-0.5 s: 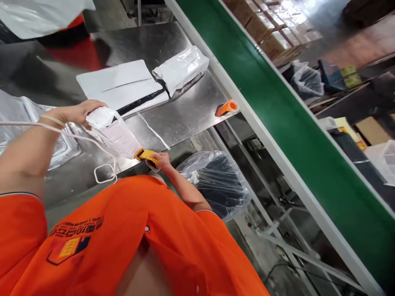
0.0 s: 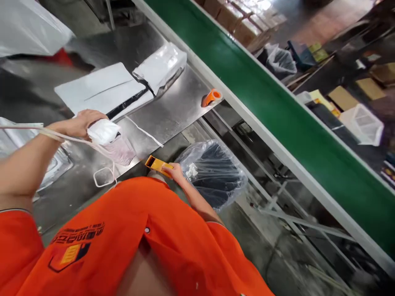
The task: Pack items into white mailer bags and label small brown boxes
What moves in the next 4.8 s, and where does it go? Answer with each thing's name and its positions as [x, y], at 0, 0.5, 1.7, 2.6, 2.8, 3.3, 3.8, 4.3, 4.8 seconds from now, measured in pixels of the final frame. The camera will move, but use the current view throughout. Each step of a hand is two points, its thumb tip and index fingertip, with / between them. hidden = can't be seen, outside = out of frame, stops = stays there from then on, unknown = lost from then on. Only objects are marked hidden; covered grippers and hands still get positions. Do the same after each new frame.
yellow tape dispenser: [159, 165] [173, 169] [176, 154] [181, 142] [183, 138] [169, 128] [152, 121] [138, 139] [142, 142]
white mailer parcel: [111, 140] [146, 140] [144, 136] [129, 134] [125, 137] [120, 122] [125, 135] [126, 133] [131, 127]
left hand: [93, 137]/[105, 121] [134, 136]/[146, 123] [132, 133]/[140, 117] [119, 130]/[131, 120] [118, 126]/[134, 121] [140, 129]/[131, 110] [128, 150]/[130, 138] [135, 154]/[135, 150] [134, 142]/[128, 127]
right hand: [161, 168]/[169, 173] [173, 171]/[176, 178] [170, 151]/[170, 151] unknown

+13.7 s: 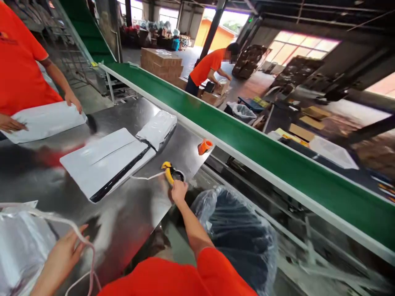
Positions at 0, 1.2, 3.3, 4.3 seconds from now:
yellow tape dispenser: [173, 174] [185, 164] stops
white mailer parcel: [157, 129] [169, 129] [133, 202] [133, 203]
left hand: [88, 236]/[91, 232] [114, 202]/[114, 193] [130, 193]/[120, 185] [131, 193]/[129, 186]
right hand: [173, 186]/[171, 187] [176, 112]/[179, 110] [130, 194]/[131, 182] [135, 191]/[133, 193]

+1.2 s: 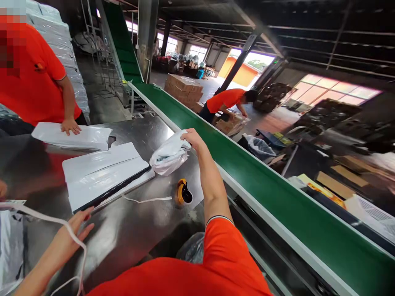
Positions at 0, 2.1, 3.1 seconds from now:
white mailer parcel: [170, 154] [109, 230] [109, 230]
left hand: [90, 224]/[95, 212] [106, 221]/[101, 207] [110, 219]/[112, 209]
right hand: [179, 139]/[183, 138] [110, 219]/[116, 204] [116, 215]/[114, 217]

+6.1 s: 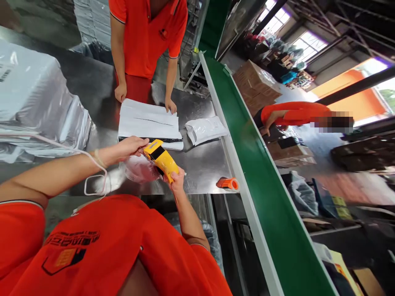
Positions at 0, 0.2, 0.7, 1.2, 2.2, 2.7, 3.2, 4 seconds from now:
yellow tape dispenser: [162, 160] [161, 161] [158, 162] [157, 159] [167, 178] [134, 159] [175, 196] [169, 173]
white mailer parcel: [141, 165] [141, 165] [141, 165] [141, 165] [143, 159] [132, 166] [137, 168] [148, 160]
left hand: [152, 140]/[148, 150] [154, 148]/[150, 152] [120, 128]/[120, 132] [136, 146]/[131, 126] [122, 162]/[134, 145] [110, 163]/[120, 137] [109, 163]/[121, 149] [134, 158]/[138, 137]
right hand: [169, 170]/[166, 170] [167, 172]/[164, 172] [164, 168]/[165, 171] [163, 163]/[167, 169] [175, 183]/[175, 186] [134, 159]/[137, 163] [176, 198]/[181, 204] [178, 180]/[178, 183]

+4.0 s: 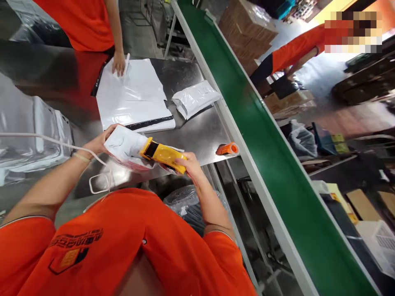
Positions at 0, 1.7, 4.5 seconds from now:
yellow tape dispenser: [163, 155] [132, 159] [161, 179]
white mailer parcel: [130, 149] [108, 157] [98, 163]
left hand: [121, 150]/[122, 127] [95, 161]/[91, 141] [116, 193]/[109, 193]
right hand: [172, 160]/[173, 163] [133, 158]/[141, 161] [157, 189]/[162, 196]

